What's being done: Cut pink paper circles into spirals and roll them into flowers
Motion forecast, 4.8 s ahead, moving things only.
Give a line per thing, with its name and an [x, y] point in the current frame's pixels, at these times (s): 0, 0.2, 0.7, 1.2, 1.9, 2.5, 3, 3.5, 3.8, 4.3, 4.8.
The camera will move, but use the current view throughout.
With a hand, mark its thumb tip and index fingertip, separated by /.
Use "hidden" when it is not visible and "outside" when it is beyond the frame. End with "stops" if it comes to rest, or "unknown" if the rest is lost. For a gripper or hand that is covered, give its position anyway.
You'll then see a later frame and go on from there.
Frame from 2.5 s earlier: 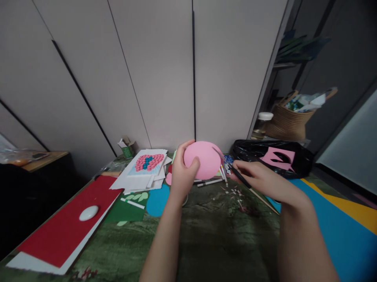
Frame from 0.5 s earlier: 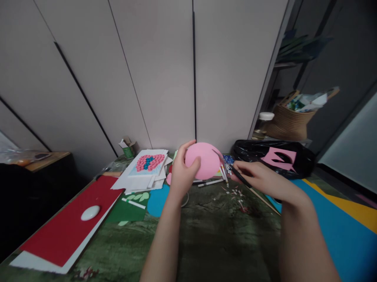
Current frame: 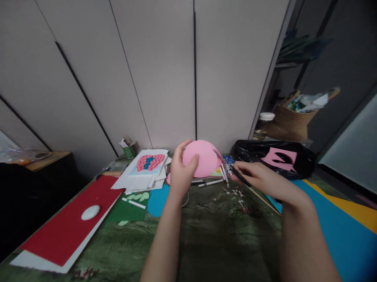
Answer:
left hand: [196, 156]/[191, 141] [198, 156]/[192, 141] [200, 158]/[198, 143] [198, 157]/[194, 142] [198, 155]/[192, 141] [201, 157]/[198, 143] stops

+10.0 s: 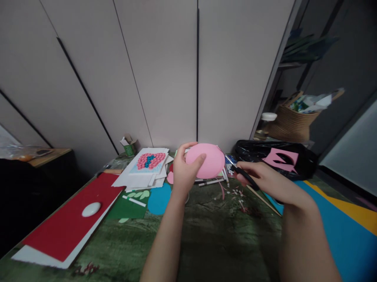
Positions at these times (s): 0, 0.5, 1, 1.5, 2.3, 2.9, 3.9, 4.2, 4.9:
black-handled scissors: [240, 171] [240, 171] [239, 172] [240, 173] [241, 172] [240, 173] [253, 156] [260, 162] [268, 168]
right hand: [234, 177]/[240, 182] [234, 176]/[240, 183] [235, 177]/[239, 183] [235, 179]/[243, 185] [236, 178]/[243, 185] [236, 179]/[244, 186] [255, 156]/[252, 163] [265, 162]/[259, 167] [280, 175]/[264, 176]

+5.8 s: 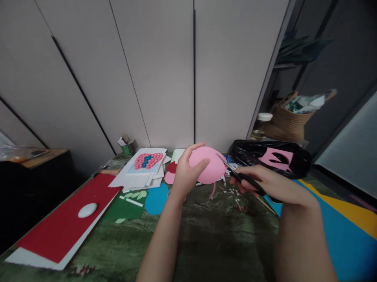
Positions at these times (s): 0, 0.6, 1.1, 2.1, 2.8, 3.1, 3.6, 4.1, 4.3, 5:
pink paper circle: [207, 164] [203, 164] [202, 162] [199, 158] [202, 161] [202, 161] [200, 159] [199, 159] [199, 158] [201, 161]
black-handled scissors: [239, 175] [234, 173] stops
left hand: [208, 159]/[205, 145] [203, 159]/[201, 144] [202, 157]/[196, 142] [200, 154]/[191, 139] [203, 157]/[198, 141] [203, 156]/[196, 140] [202, 156]/[194, 140] [201, 155]/[193, 140] [201, 155]/[194, 140] [204, 157]/[197, 141]
right hand: [235, 182]/[233, 187] [233, 180]/[231, 186] [233, 177]/[232, 185] [230, 176]/[232, 184] [232, 176]/[236, 183] [232, 174]/[237, 183] [230, 174]/[235, 183] [230, 175]/[236, 182] [230, 174]/[238, 184] [234, 176]/[240, 183]

